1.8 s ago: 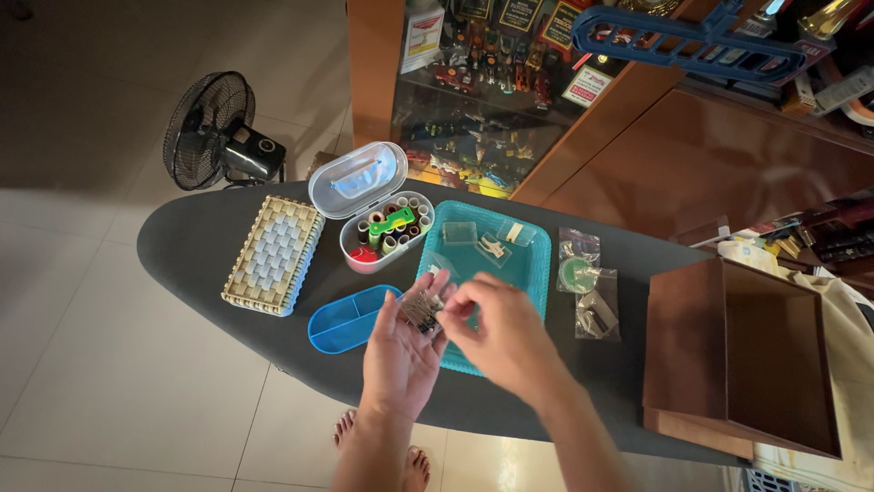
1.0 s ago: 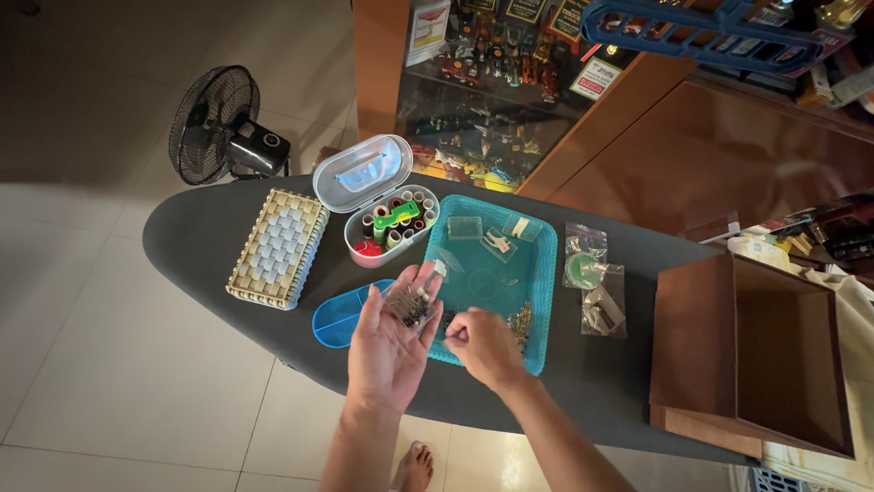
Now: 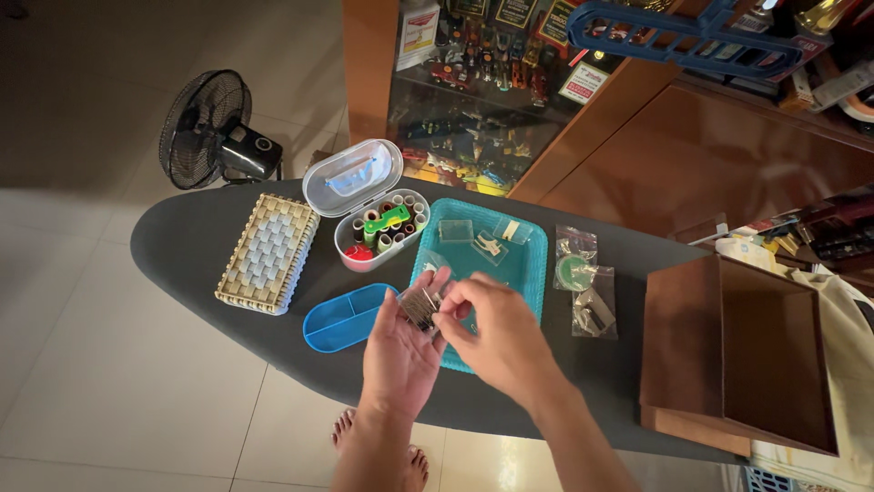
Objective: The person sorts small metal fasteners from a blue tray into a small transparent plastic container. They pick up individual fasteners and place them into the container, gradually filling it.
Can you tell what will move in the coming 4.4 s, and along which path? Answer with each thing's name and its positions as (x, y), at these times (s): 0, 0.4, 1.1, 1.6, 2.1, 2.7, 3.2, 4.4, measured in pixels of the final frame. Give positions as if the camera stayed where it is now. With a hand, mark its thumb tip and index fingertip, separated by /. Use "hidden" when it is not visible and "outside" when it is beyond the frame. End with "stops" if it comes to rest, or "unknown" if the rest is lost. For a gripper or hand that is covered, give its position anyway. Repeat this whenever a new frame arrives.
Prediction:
small clear plastic pin container: (419, 310) (422, 310) (401, 316) (401, 316) (398, 315) (420, 314) (426, 312) (408, 310)
left hand: (389, 294)/(430, 274) (388, 292)/(432, 274) (366, 298)/(407, 278) (365, 299)/(406, 278) (363, 300)/(405, 279) (386, 296)/(427, 275) (393, 297)/(432, 278) (373, 294)/(413, 275)
right hand: (439, 319)/(450, 312) (440, 320)/(448, 310) (440, 345)/(452, 337) (445, 341)/(452, 336) (446, 336)/(455, 333) (448, 323)/(454, 322) (447, 320)/(457, 315) (452, 333)/(463, 332)

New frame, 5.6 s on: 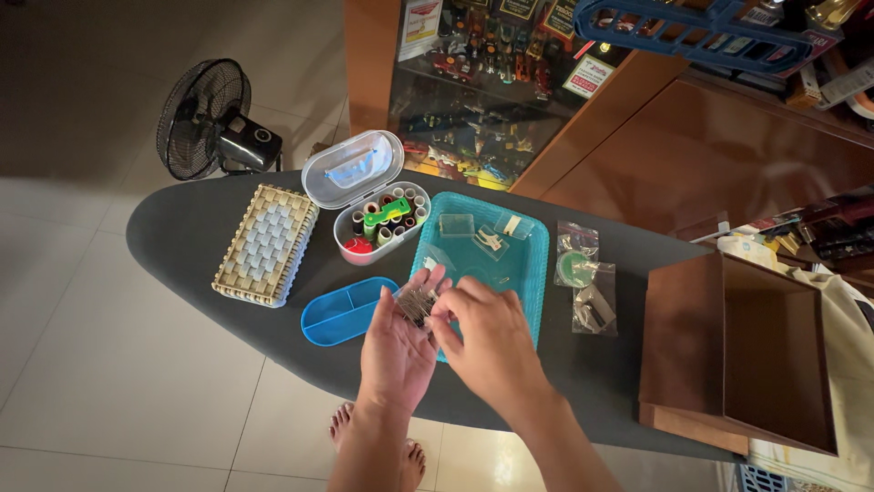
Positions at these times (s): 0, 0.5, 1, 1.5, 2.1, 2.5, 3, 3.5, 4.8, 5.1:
left hand: (383, 290)/(426, 271) (368, 290)/(409, 271) (366, 294)/(406, 276) (366, 290)/(405, 271) (382, 288)/(424, 268) (370, 286)/(409, 265) (366, 289)/(404, 268) (366, 289)/(406, 268) (379, 281)/(421, 263) (376, 277)/(417, 260)
right hand: (433, 319)/(441, 317) (466, 303)/(469, 297) (453, 316)/(458, 308) (462, 312)/(469, 306) (425, 319)/(437, 311) (467, 299)/(471, 293) (450, 317)/(454, 306) (448, 322)/(454, 319) (447, 298)/(458, 292) (464, 303)/(469, 300)

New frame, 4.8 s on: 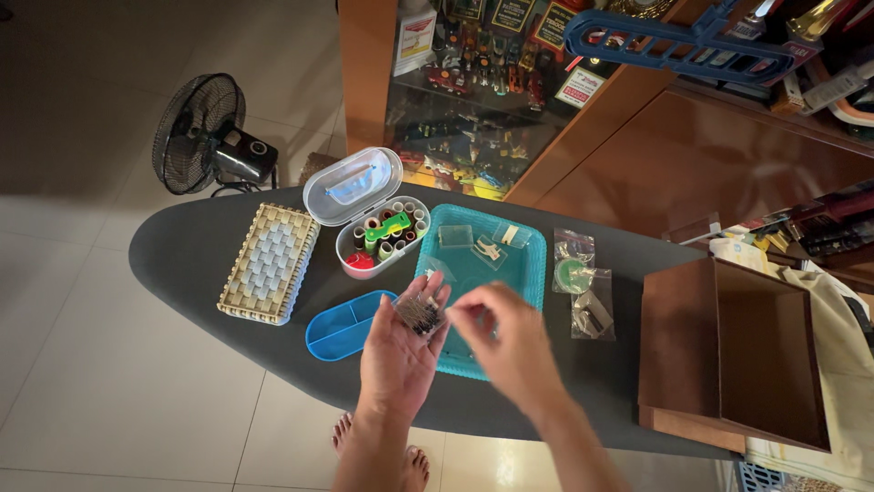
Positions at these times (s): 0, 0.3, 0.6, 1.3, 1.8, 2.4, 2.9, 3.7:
small clear plastic pin container: (418, 316) (414, 310) (410, 302) (413, 294) (415, 293) (416, 293) (431, 284) (416, 285)
left hand: (383, 298)/(423, 278) (380, 294)/(420, 275) (376, 285)/(416, 267) (380, 276)/(421, 260) (383, 271)/(426, 257) (383, 273)/(422, 259) (403, 275)/(441, 258) (383, 264)/(424, 248)
right hand: (452, 314)/(462, 309) (467, 315)/(471, 312) (448, 320)/(448, 306) (447, 318)/(453, 309) (446, 317)/(448, 301) (468, 312)/(477, 311) (436, 295)/(454, 293) (466, 318)/(471, 316)

